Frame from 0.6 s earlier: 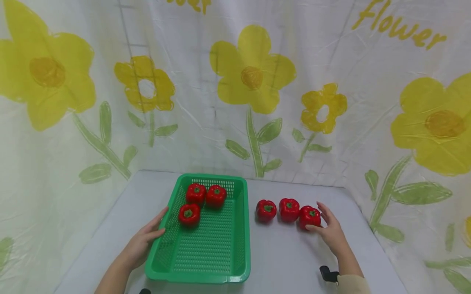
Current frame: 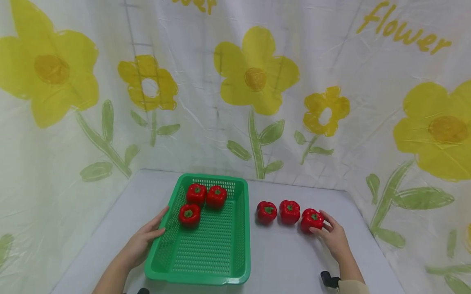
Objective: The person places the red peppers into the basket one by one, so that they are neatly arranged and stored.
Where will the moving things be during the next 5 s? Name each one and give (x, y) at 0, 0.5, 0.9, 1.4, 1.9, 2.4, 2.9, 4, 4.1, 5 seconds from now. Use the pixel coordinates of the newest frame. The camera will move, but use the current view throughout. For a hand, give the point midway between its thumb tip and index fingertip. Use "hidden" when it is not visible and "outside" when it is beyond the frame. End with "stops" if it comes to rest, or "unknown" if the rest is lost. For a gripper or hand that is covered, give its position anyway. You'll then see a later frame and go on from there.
red bell pepper: (311, 220) (315, 215) (313, 208) (300, 200) (283, 195) (258, 190) (242, 187) (214, 203) (213, 204) (210, 213)
right hand: (312, 219) (315, 212) (315, 205) (301, 198) (282, 193) (258, 189) (241, 186) (212, 203) (212, 206) (210, 214)

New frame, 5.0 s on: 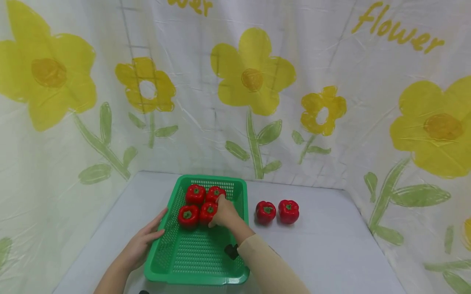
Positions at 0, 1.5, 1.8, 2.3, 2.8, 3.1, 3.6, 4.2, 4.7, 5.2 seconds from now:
red bell pepper: (288, 212) (288, 212) (288, 212) (288, 212) (288, 212) (288, 212) (291, 213) (295, 205) (292, 199) (287, 197)
right hand: (209, 214) (241, 192) (258, 193) (283, 199) (289, 205) (289, 209) (290, 211) (292, 204) (290, 197) (283, 195)

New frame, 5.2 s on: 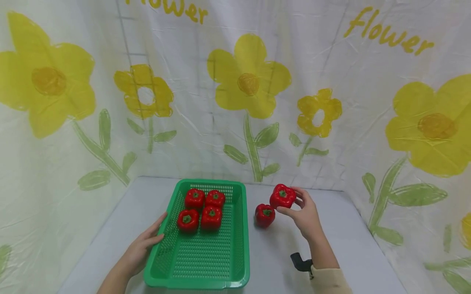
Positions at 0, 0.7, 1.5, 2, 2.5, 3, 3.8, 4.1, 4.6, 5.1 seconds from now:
red bell pepper: (283, 198) (263, 200) (228, 214) (205, 225) (186, 238) (183, 248) (179, 249) stops
right hand: (282, 197) (262, 198) (225, 212) (202, 221) (183, 238) (180, 251) (177, 250) (181, 248) (198, 237) (240, 208)

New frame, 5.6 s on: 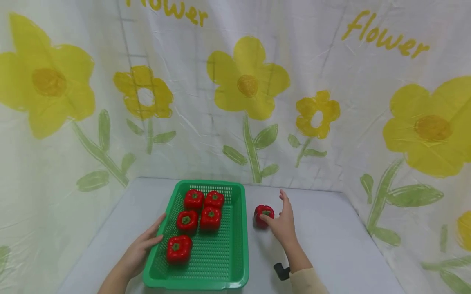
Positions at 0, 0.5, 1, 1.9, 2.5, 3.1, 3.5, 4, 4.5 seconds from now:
red bell pepper: (263, 216) (263, 215) (264, 217) (260, 200) (237, 211) (221, 228) (212, 237) (207, 244) (206, 246)
right hand: (268, 202) (263, 214) (263, 217) (259, 199) (234, 210) (218, 226) (209, 239) (204, 247) (204, 248)

